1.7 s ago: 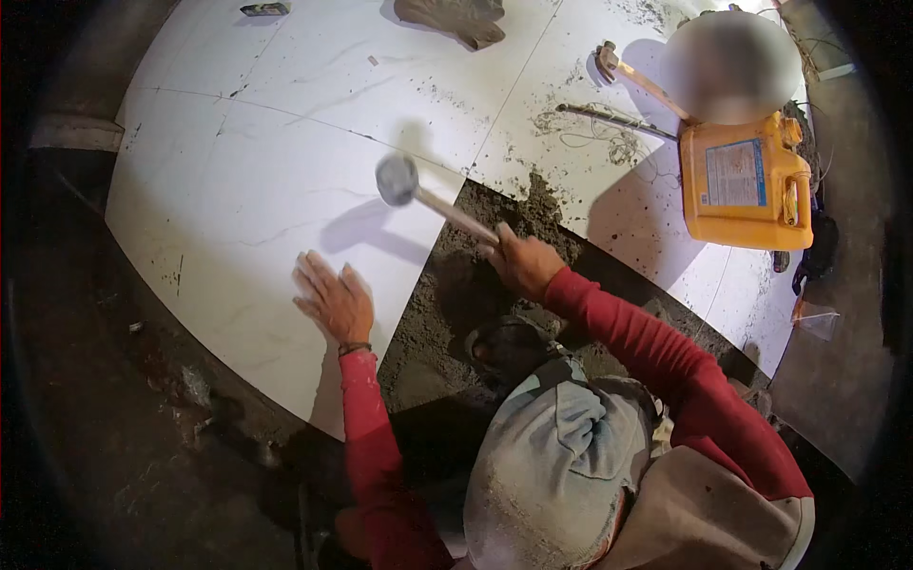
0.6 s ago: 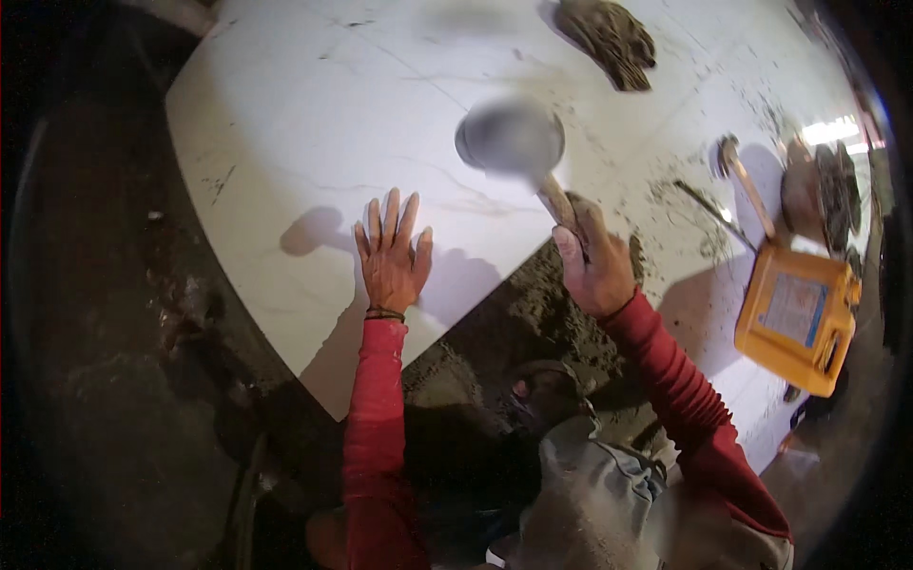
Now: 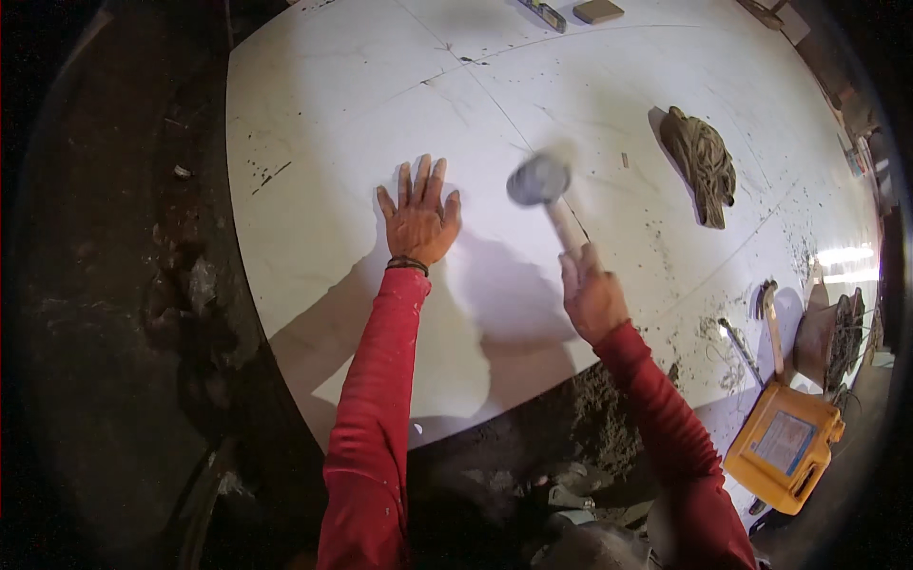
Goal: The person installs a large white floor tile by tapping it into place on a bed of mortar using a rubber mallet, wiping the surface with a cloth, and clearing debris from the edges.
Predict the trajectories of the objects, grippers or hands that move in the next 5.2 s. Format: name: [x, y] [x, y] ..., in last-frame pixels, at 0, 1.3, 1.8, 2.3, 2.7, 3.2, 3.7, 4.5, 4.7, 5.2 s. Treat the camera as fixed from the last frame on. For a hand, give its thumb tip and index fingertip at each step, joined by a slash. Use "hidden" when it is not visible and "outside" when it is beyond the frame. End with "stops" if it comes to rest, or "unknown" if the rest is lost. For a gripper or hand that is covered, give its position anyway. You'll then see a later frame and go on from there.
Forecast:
rubber mallet with wooden handle: [555, 208] [559, 231] [561, 230] [572, 227] [572, 225] [558, 208] [457, 24] [440, 36] [443, 42] [537, 51]
left hand: [455, 197]/[441, 161] [471, 92]/[450, 68] [479, 108]/[461, 81] [470, 90]/[455, 67] [456, 91]/[448, 68] [450, 95]/[438, 72] [433, 95]/[406, 75] [430, 94]/[403, 73] [442, 90]/[415, 71] [445, 93]/[439, 67]
right hand: [563, 269]/[578, 266] [538, 274]/[537, 285] [539, 272]/[537, 282] [548, 272]/[543, 281] [547, 272]/[546, 282] [552, 251]/[546, 265] [466, 32]/[464, 15] [459, 45]/[446, 28] [460, 53]/[449, 38] [541, 74]/[532, 81]

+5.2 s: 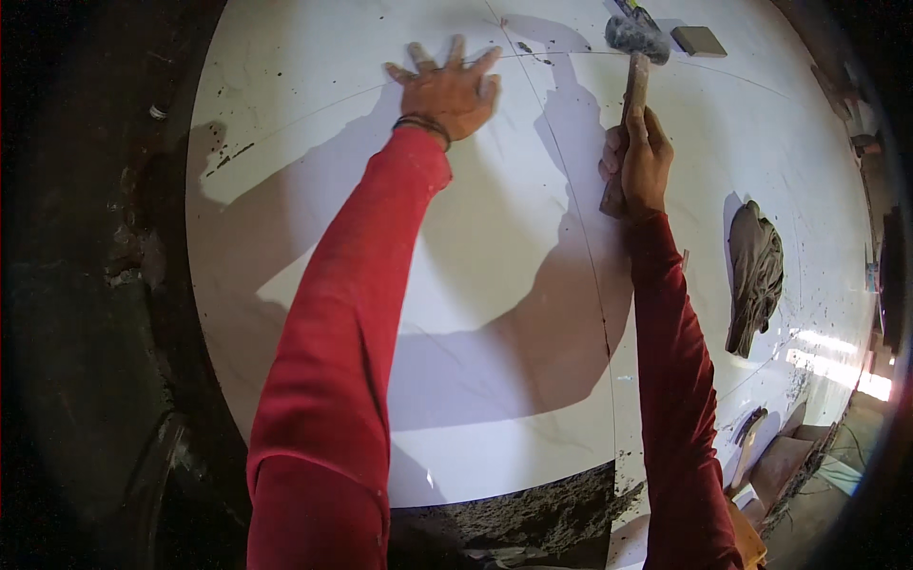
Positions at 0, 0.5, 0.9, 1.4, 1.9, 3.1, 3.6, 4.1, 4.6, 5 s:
rubber mallet with wooden handle: [638, 74] [647, 77] [642, 72] [248, 26] [271, 215] [344, 161] [377, 313] [344, 337] [211, 425] [339, 462]
left hand: [491, 83]/[492, 45] [504, 93]/[490, 56] [262, 163]/[237, 139] [263, 172]/[236, 147] [271, 163]/[243, 140] [241, 228]/[217, 202] [297, 415]/[260, 381] [295, 426]/[256, 400] [297, 419]/[263, 388] [302, 418]/[265, 385]
right hand: [633, 107]/[616, 109] [638, 112]/[627, 111] [638, 111]/[633, 111] [297, 198]/[332, 191] [323, 280]/[341, 266] [395, 314]/[437, 309] [392, 413]/[425, 394] [413, 425]/[402, 397] [344, 498]/[375, 482] [366, 493]/[393, 468]

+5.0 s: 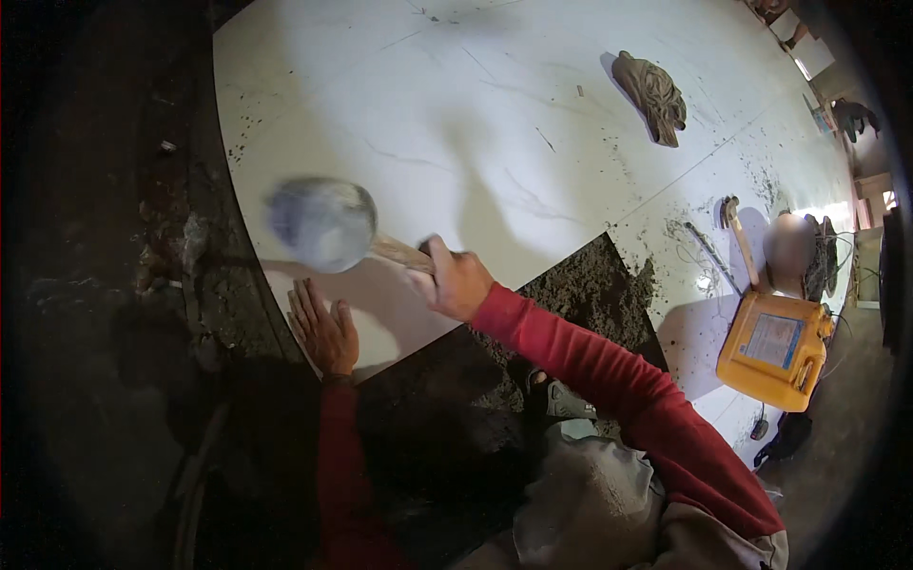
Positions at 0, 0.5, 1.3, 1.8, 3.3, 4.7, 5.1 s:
rubber mallet with wooden handle: [378, 247] [354, 177] [307, 141] [400, 209] [474, 60] [596, 21] [457, 24]
left hand: [341, 300]/[307, 279] [343, 300]/[308, 279] [345, 296]/[303, 278] [343, 294]/[310, 269] [346, 179]/[315, 159] [408, 59]/[396, 39] [361, 79]/[342, 63]
right hand: [403, 274]/[420, 248] [413, 234]/[426, 218] [370, 203]/[392, 188] [416, 263]/[432, 248] [506, 124]/[499, 123] [582, 54]/[586, 64] [461, 26]/[461, 14]

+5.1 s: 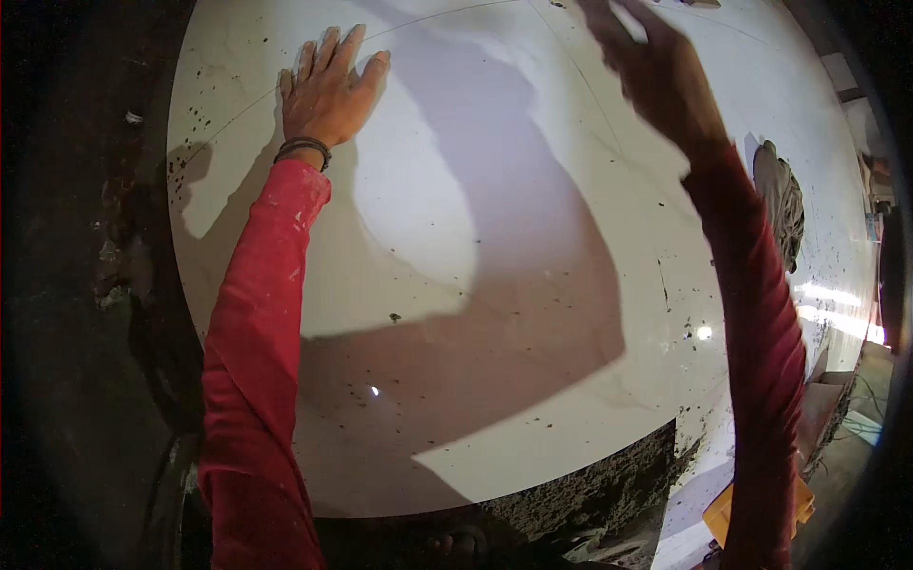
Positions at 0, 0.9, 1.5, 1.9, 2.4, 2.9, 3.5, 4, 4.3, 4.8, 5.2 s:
rubber mallet with wooden handle: [599, 14] outside [709, 62] [701, 69] [695, 77] [687, 70] [683, 145] [605, 298] [611, 239] [629, 256] [617, 276]
right hand: [612, 23]/outside outside [704, 111]/[692, 98] [696, 111]/[680, 97] [691, 111]/[674, 99] [684, 111]/[670, 97] [679, 213]/[676, 185] [595, 424]/[614, 389] [594, 396]/[618, 358] [600, 361]/[639, 305] [600, 420]/[620, 407]

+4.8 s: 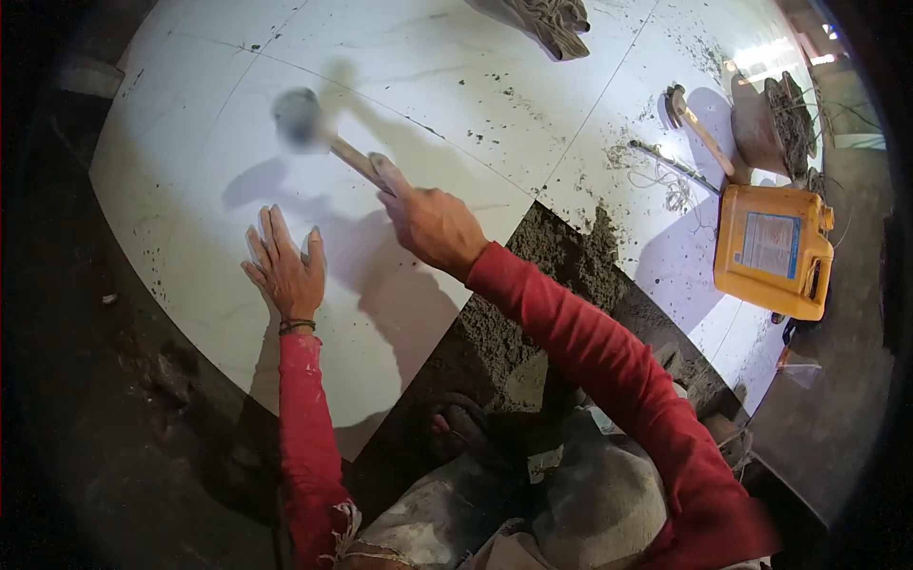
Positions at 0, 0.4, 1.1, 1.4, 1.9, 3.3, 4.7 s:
rubber mallet with wooden handle: [334, 144] [323, 160] [363, 188] [343, 183] [393, 216] [475, 237] [667, 238]
right hand: [379, 205]/[378, 157] [407, 238]/[428, 222] [448, 269]/[474, 254] [425, 255]/[446, 233] [459, 285]/[481, 270] [521, 311]/[535, 296] [539, 301]/[525, 262]

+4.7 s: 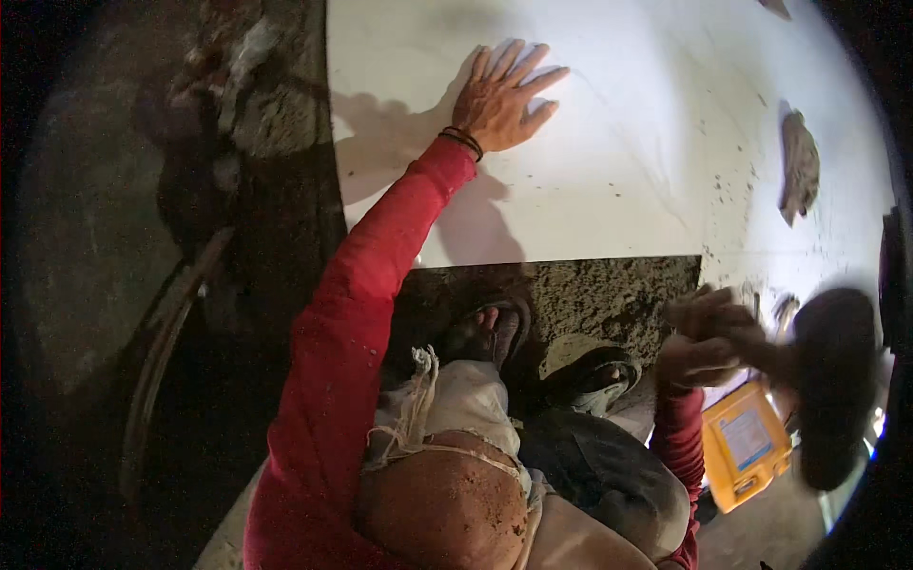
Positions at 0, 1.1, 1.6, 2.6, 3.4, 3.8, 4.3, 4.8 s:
rubber mallet with wooden handle: [792, 368] [722, 306] [692, 284] [653, 319] [633, 227] [573, 207] [589, 217] [551, 258]
left hand: [561, 106]/[573, 70] [526, 97]/[529, 59] [526, 94]/[522, 54] [498, 86]/[489, 48] [451, 56]/[431, 29] unknown
right hand: [703, 323]/[714, 293] [621, 299]/[622, 275] [646, 290]/[647, 258] [595, 265]/[599, 253] [587, 256]/[588, 236] [574, 237]/[574, 240] [576, 254]/[581, 243] [561, 267]/[554, 256]

